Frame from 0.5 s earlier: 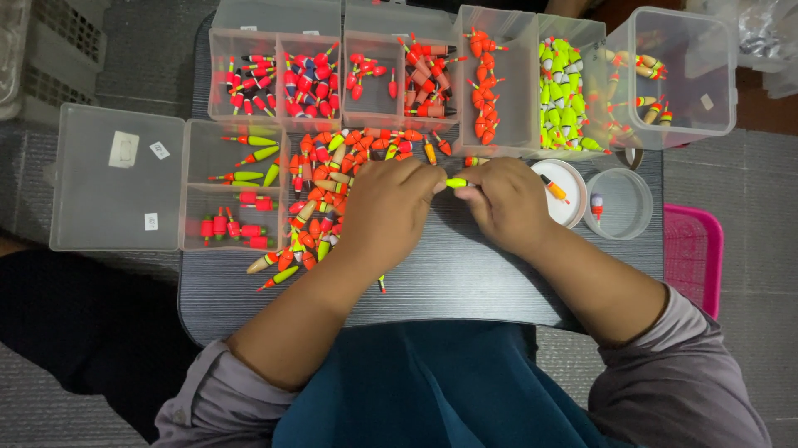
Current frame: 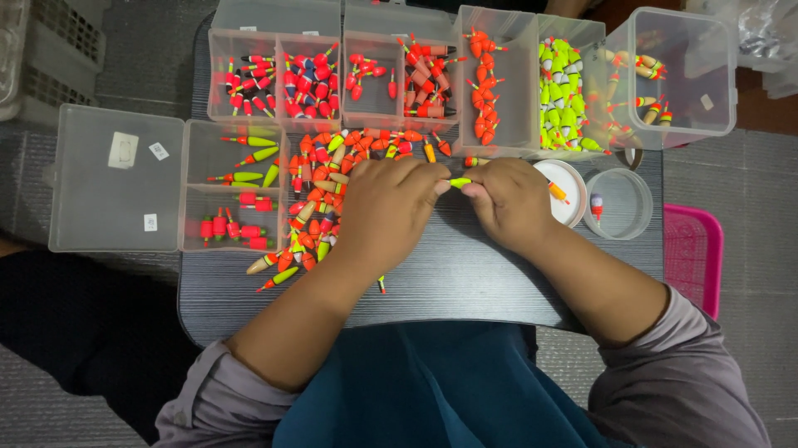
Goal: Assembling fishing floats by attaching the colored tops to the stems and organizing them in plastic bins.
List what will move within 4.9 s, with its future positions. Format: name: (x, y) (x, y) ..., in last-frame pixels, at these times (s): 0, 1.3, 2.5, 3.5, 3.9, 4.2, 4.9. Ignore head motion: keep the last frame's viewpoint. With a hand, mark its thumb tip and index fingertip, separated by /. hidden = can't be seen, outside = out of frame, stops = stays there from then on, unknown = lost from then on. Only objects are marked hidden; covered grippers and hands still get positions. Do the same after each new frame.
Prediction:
slim orange float with black end: (429, 152) (430, 162) (433, 176) (443, 182) stops
left hand: (442, 184)/(448, 170) (426, 169)/(432, 149) (419, 164)/(417, 175) (429, 174)/(425, 183) stops
right hand: (464, 185)/(463, 174) (515, 172)/(527, 168) (452, 182)/(457, 169) (447, 187)/(456, 174) (451, 185)/(457, 173) (451, 182)/(459, 169) (450, 187)/(457, 176)

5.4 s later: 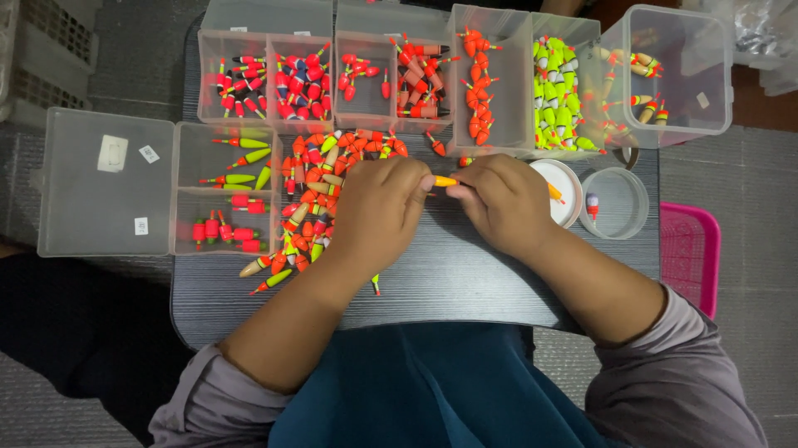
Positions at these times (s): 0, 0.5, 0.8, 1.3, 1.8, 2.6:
slim orange float with black end: (444, 182) (475, 188) (500, 187) (542, 185) hidden hidden
small red-orange oval float: hidden hidden (430, 194) (440, 207) (446, 195) (447, 193)
left hand: (430, 174)/(426, 185) (437, 190)/(437, 172) (430, 204)/(429, 182) (447, 212)/(451, 189) (448, 199)/(440, 191) (447, 200)/(447, 185)
right hand: (449, 186)/(454, 174) (477, 197)/(482, 184) (555, 193)/(559, 172) (453, 213)/(458, 207) (461, 203)/(459, 195) (465, 201)/(466, 195)

